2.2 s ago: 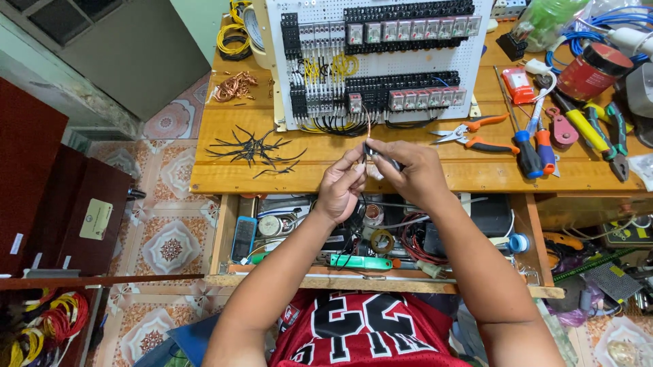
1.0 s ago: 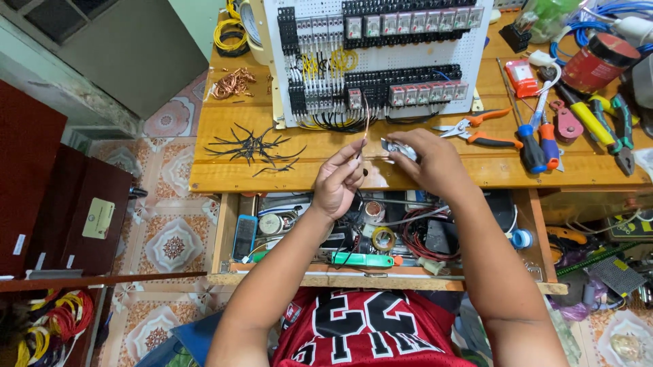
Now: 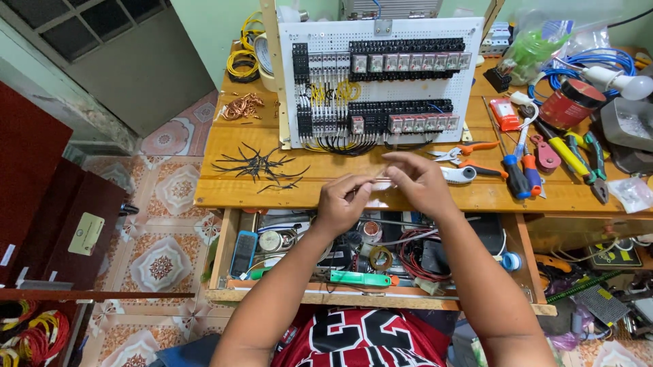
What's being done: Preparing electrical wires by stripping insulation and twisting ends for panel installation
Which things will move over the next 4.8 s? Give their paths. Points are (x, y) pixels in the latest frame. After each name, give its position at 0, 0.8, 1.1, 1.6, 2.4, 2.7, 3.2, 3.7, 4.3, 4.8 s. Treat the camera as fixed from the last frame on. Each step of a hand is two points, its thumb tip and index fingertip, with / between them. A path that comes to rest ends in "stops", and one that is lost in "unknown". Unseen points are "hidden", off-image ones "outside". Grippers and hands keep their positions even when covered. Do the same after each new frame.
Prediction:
left hand: (371, 185)/(375, 181) (362, 179)/(364, 178) (358, 176)/(358, 175) (355, 175)/(356, 177) (364, 181)/(363, 176) (363, 178)/(364, 176) (361, 178)/(363, 172) (361, 181)/(364, 179) stops
right hand: (388, 173)/(384, 157) (368, 183)/(371, 184) (366, 184)/(370, 187) (367, 182)/(370, 190) (387, 165)/(384, 174) (387, 165)/(383, 174) (370, 177)/(369, 169) (369, 181)/(368, 179) stops

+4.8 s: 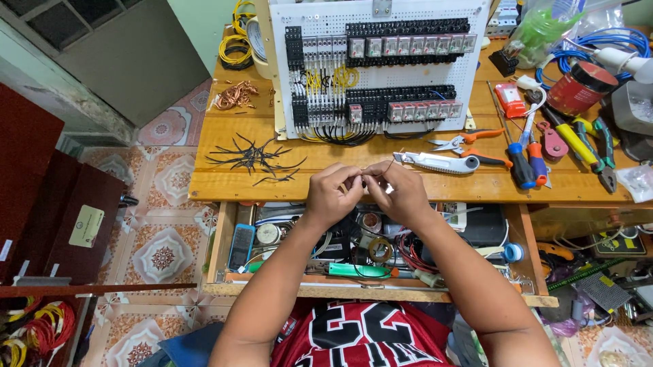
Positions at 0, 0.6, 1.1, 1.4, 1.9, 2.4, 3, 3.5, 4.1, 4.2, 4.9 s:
black wire with bare copper end: (362, 172) (362, 176) (366, 173) (363, 172) (361, 171) (363, 165) (359, 166) (355, 165) (341, 170) (339, 168) (331, 172)
left hand: (360, 175)/(363, 174) (358, 176)/(360, 174) (361, 175)/(363, 172) (357, 169)/(355, 166) (350, 163)/(347, 164) (353, 162)/(353, 160) (356, 164)/(358, 164) (355, 161)/(355, 167) (327, 153)/(332, 166) (323, 151)/(328, 162) (314, 148)/(322, 156)
right hand: (365, 174)/(363, 172) (364, 175)/(362, 177) (367, 172)/(368, 170) (369, 171)/(368, 171) (372, 169)/(369, 171) (377, 165)/(375, 164) (371, 162)/(369, 159) (385, 133)/(369, 149) (380, 141)/(363, 162) (375, 144)/(359, 165) (357, 152)/(344, 174)

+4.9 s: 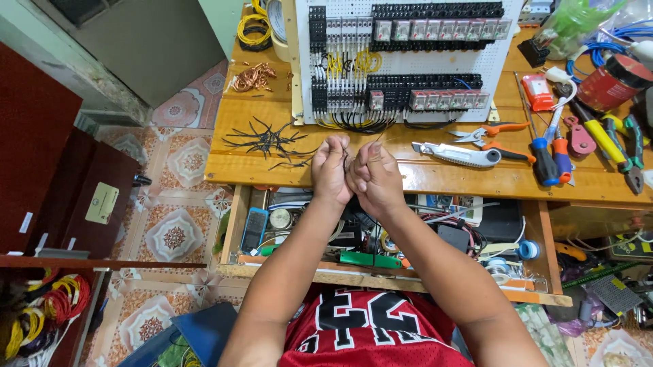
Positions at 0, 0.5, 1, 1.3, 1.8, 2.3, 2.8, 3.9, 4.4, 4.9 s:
black wire with bare copper end: (348, 159) (374, 150) (357, 158) (352, 159) (360, 146) (368, 147) (367, 145) (375, 166) (384, 143) (391, 148)
left hand: (331, 134)/(339, 143) (372, 146)/(373, 142) (356, 140)/(353, 138) (341, 133)/(338, 131) (357, 139)/(355, 137) (356, 140)/(364, 142) (355, 129)/(364, 134) (335, 126)/(332, 128) (384, 149)/(385, 140) (389, 144)/(389, 142)
right hand: (377, 140)/(362, 162) (401, 132)/(385, 152) (422, 124)/(404, 128) (426, 122)/(403, 115) (372, 144)/(366, 144) (412, 131)/(391, 145) (399, 136)/(380, 152) (442, 115)/(426, 143) (421, 115)/(406, 138) (424, 130)/(406, 144)

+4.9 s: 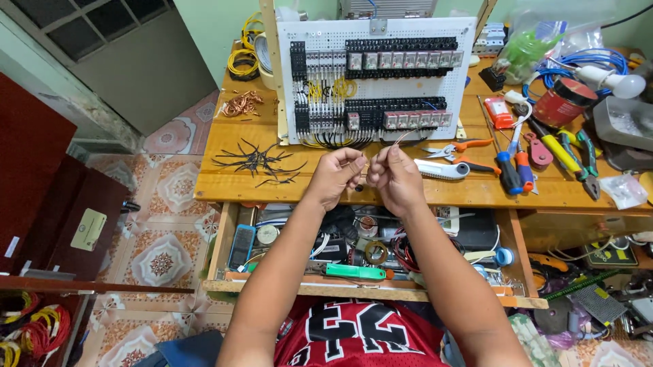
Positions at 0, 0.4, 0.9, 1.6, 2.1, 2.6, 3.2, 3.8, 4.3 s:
black wire with bare copper end: (367, 163) (350, 167) (343, 173) (337, 180) (336, 185) (359, 183) (334, 133) (354, 146) (341, 154)
left hand: (365, 159)/(365, 158) (347, 153)/(343, 153) (339, 151)/(336, 154) (321, 146)/(321, 151) (309, 142)/(308, 145) (353, 160)/(349, 135) (323, 132)/(325, 127) (341, 132)/(348, 135) (323, 116)/(333, 128)
right hand: (395, 146)/(380, 159) (375, 152)/(363, 170) (363, 158)/(353, 177) (356, 174)/(348, 195) (366, 180)/(357, 203) (423, 124)/(408, 154) (379, 106)/(345, 93) (399, 124)/(379, 125) (367, 141)/(353, 156)

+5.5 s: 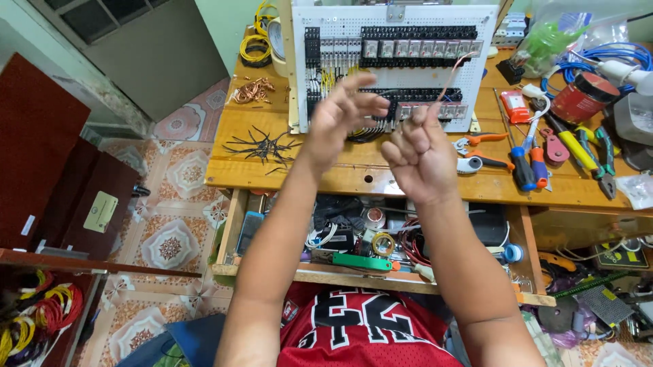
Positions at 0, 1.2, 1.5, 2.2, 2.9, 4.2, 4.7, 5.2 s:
black wire with bare copper end: (386, 124) (376, 138) (344, 139) (352, 140) (324, 150) (360, 151) (379, 169) (375, 168)
left hand: (351, 97)/(375, 78) (284, 171)/(285, 180) (154, 204)/(147, 198) (243, 175)/(237, 157) (305, 115)/(317, 126) (296, 116)/(309, 124) (350, 168)/(343, 158) (386, 179)/(387, 154)
right hand: (440, 104)/(421, 119) (572, 54)/(533, 68) (612, 39)/(569, 52) (426, 80)/(403, 102) (363, 158)/(344, 175) (476, 136)/(452, 140) (508, 172)/(490, 169) (445, 183)/(446, 164)

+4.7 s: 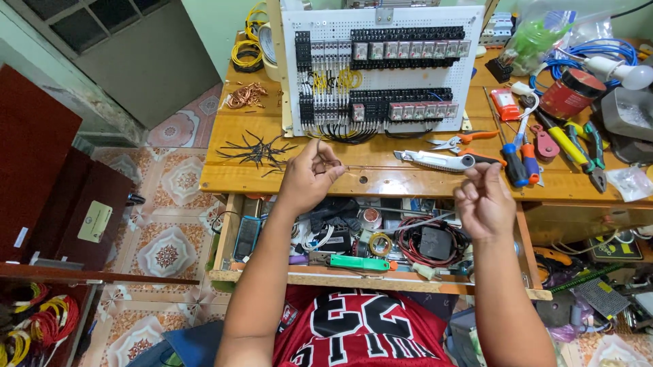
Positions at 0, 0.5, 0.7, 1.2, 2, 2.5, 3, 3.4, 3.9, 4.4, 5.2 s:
black wire with bare copper end: (372, 168) (367, 168) (372, 170) (369, 164) (382, 164) (372, 164) (382, 179) (378, 168) (368, 166) (369, 178) (377, 184)
left hand: (343, 169)/(336, 159) (379, 178)/(379, 153) (381, 169)/(380, 147) (361, 160)/(340, 149) (382, 186)/(381, 178) (370, 177)/(378, 164) (383, 179)/(389, 172) (382, 178)/(386, 173) (362, 161)/(366, 156) (367, 169)/(373, 163) (377, 193)/(379, 186)
right hand: (499, 167)/(482, 165) (437, 180)/(437, 161) (378, 190)/(384, 148) (391, 174)/(390, 169) (397, 131)/(401, 133) (389, 151)/(392, 151) (389, 178)/(394, 184) (392, 150)/(392, 146) (378, 163)/(376, 159) (375, 173)/(374, 171) (381, 182)/(380, 181)

